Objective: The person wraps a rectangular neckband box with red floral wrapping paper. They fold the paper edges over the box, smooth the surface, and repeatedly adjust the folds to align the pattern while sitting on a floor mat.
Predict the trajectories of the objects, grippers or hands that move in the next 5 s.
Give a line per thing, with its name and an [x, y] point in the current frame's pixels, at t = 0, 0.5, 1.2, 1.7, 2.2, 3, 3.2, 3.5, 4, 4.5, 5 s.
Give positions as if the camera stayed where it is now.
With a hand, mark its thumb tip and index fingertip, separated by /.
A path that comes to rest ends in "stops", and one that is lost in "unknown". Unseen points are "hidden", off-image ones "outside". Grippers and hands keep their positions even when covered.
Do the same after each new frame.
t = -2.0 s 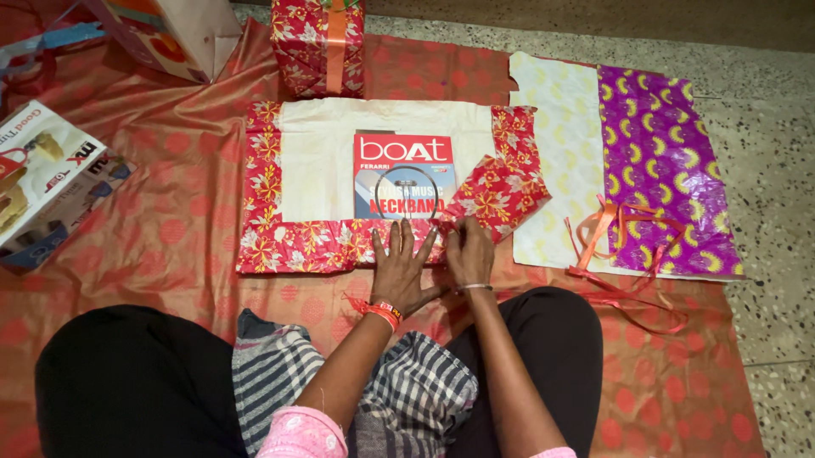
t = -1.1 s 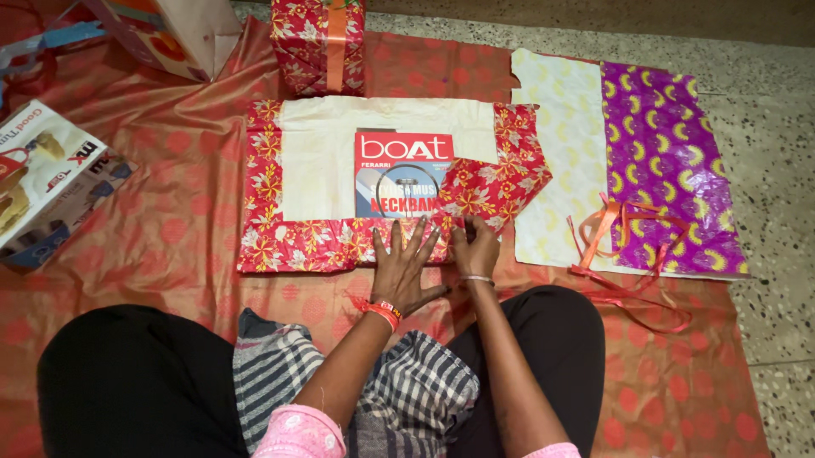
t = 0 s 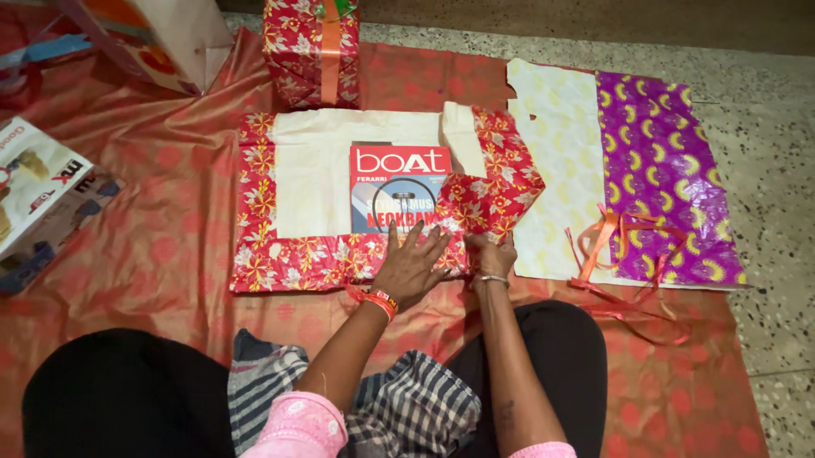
left hand: [444, 272]/[446, 233] [450, 264]/[451, 218] [458, 249]/[457, 205] [459, 252]/[467, 202] [460, 252]/[450, 193] [460, 253]/[456, 202] [460, 253]/[454, 201] [462, 253]/[448, 189] [461, 253]/[453, 187] [460, 255]/[464, 210] [455, 247]/[461, 216]
right hand: [468, 234]/[489, 217] [479, 225]/[489, 216] [495, 219]/[493, 211] [497, 224]/[506, 221] [471, 187]/[484, 174] [467, 195]/[462, 185] [469, 192]/[473, 175] [463, 204]/[470, 189] [469, 220]/[465, 207] [471, 204]/[465, 193] [516, 229]/[539, 221]

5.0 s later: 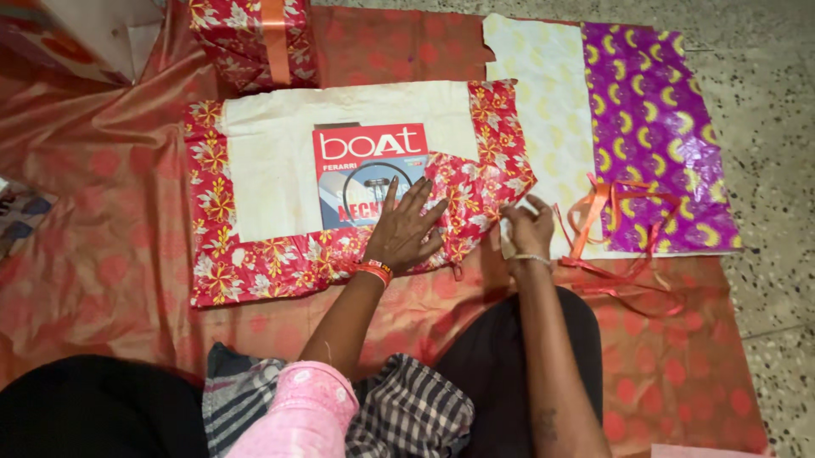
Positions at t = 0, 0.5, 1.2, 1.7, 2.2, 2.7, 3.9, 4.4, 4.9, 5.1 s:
red floral wrapping paper sheet: [355, 190] [359, 190] [357, 190] [360, 192] [358, 194] [323, 197] stops
left hand: [437, 235]/[442, 199] [428, 231]/[424, 214] [427, 231]/[423, 217] [435, 228]/[427, 216] [430, 223]/[423, 213] [426, 225]/[423, 206] [347, 262]/[331, 235] [328, 238]/[318, 240] [430, 242]/[424, 214] [459, 242]/[441, 197]
right hand: [503, 207]/[527, 195] [493, 234]/[508, 215] [447, 244]/[449, 238] [454, 231]/[452, 222] [474, 213]/[477, 210] [429, 233]/[433, 203] [395, 245]/[398, 209] [385, 255]/[377, 220] [371, 265]/[385, 220] [375, 262]/[376, 222]

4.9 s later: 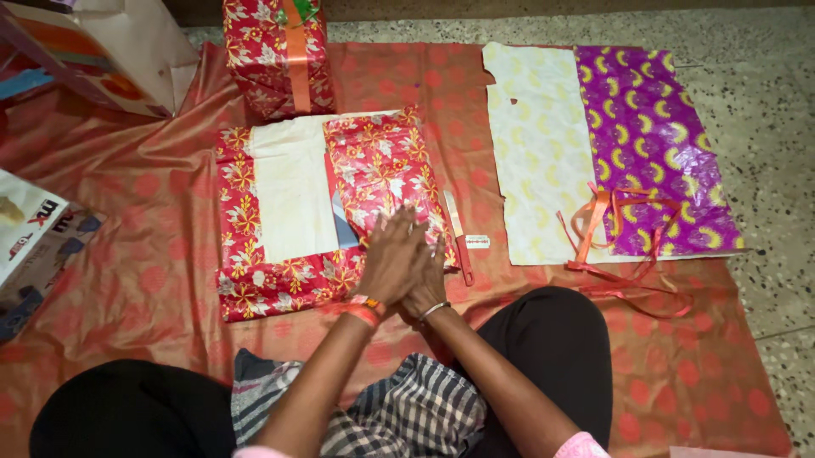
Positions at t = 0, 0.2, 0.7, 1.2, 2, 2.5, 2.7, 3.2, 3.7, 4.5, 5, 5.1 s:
left hand: [433, 245]/[427, 221] [461, 247]/[443, 207] [446, 197]/[426, 160] [443, 170]/[424, 135] [418, 278]/[391, 235] [415, 303]/[387, 233] [415, 307]/[393, 237] [417, 312]/[394, 236] [420, 316]/[394, 237] [407, 301]/[389, 234] [296, 291]/[256, 258] [315, 287]/[269, 245]
right hand: [380, 271]/[392, 229] [383, 268]/[383, 231] [388, 268]/[392, 241] [393, 268]/[390, 245] [393, 279]/[405, 240] [443, 289]/[463, 253] [423, 286]/[442, 246] [402, 281]/[436, 238] [395, 228]/[424, 187] [395, 272]/[399, 234] [382, 289]/[388, 242] [380, 289]/[388, 241]

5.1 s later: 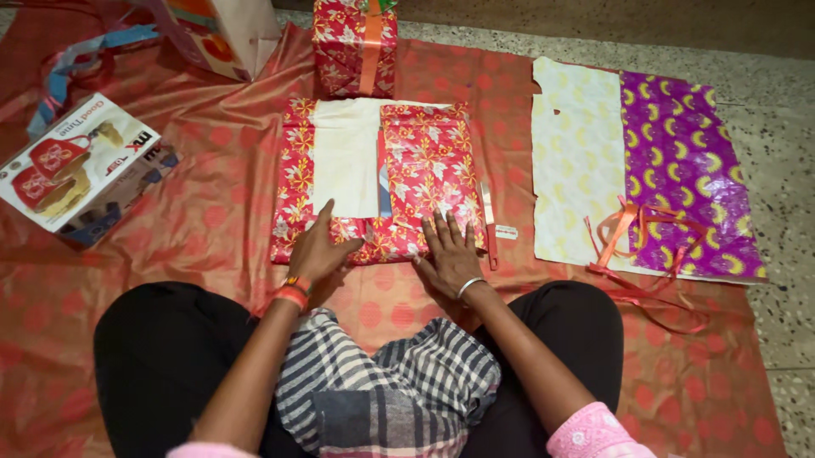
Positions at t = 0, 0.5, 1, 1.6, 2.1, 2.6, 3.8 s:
red floral wrapping paper sheet: [377, 182] [380, 180] [380, 179] [383, 174] [385, 183] [423, 180] [425, 183]
left hand: [361, 243]/[325, 202] [389, 218]/[356, 226] [400, 234]/[367, 197] [394, 230]/[386, 229] [397, 254]/[378, 237] [390, 250]/[367, 236] [400, 229]/[391, 230]
right hand: [415, 259]/[428, 218] [409, 264]/[425, 220] [409, 265]/[425, 219] [408, 257]/[427, 215] [441, 223]/[443, 206] [559, 213]/[553, 219] [481, 231]/[485, 234]

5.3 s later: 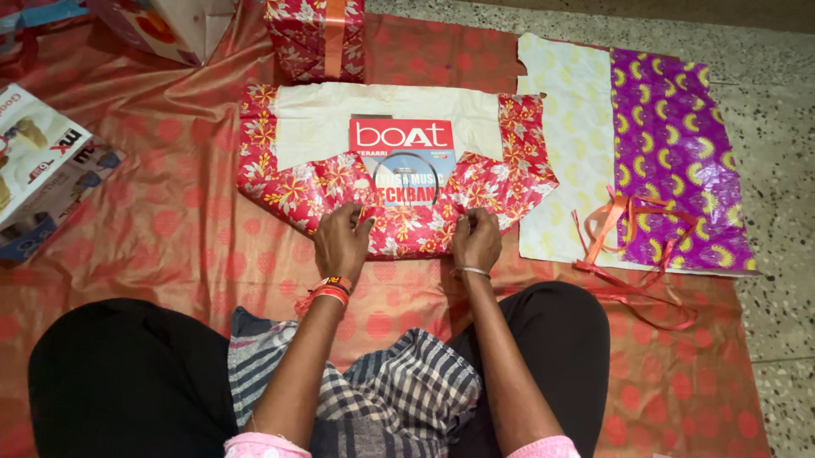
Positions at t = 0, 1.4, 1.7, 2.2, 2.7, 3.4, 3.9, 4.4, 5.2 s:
red floral wrapping paper sheet: [397, 174] [397, 175] [403, 176] [393, 175] [391, 178] [393, 176] [392, 176] [396, 174] [361, 170]
left hand: [369, 220]/[359, 210] [364, 223]/[372, 219] [404, 245]/[393, 213] [421, 258]/[404, 216] [427, 251]/[432, 217] [431, 251]/[437, 216] [433, 251]/[438, 216] [433, 251]/[438, 217] [424, 255]/[413, 232]
right hand: [462, 216]/[468, 216] [460, 215]/[463, 211] [455, 221]/[456, 213] [428, 247]/[441, 216] [431, 251]/[439, 218] [478, 233]/[486, 227] [473, 231]/[485, 223] [474, 217]/[479, 210] [420, 232]/[416, 194]

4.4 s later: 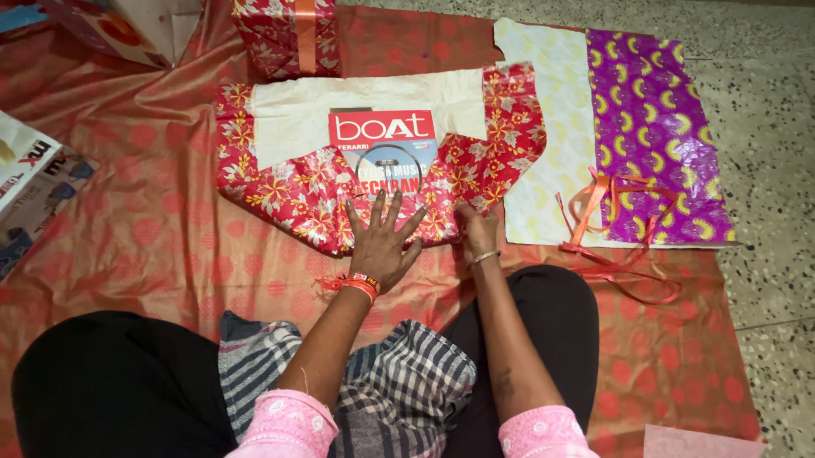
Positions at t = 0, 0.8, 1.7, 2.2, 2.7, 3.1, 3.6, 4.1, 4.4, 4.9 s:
red floral wrapping paper sheet: [379, 164] [343, 162] [344, 162] [343, 162] [344, 163] [342, 163] [344, 164] [359, 162] [382, 157] [390, 158]
left hand: [421, 240]/[424, 205] [413, 245]/[400, 222] [397, 223]/[349, 170] [388, 217]/[358, 170] [310, 190]/[330, 180] [265, 220]/[255, 214] [307, 207]/[305, 204] [322, 190]/[333, 195] [354, 184]/[353, 186] [401, 201]/[376, 169]
right hand: [461, 204]/[465, 197] [407, 221]/[400, 183] [398, 225]/[390, 192] [387, 235]/[384, 197] [382, 240]/[370, 207] [377, 237]/[371, 205] [376, 234]/[372, 203] [377, 236]/[372, 204] [379, 239]/[374, 208] [379, 246]/[378, 214]

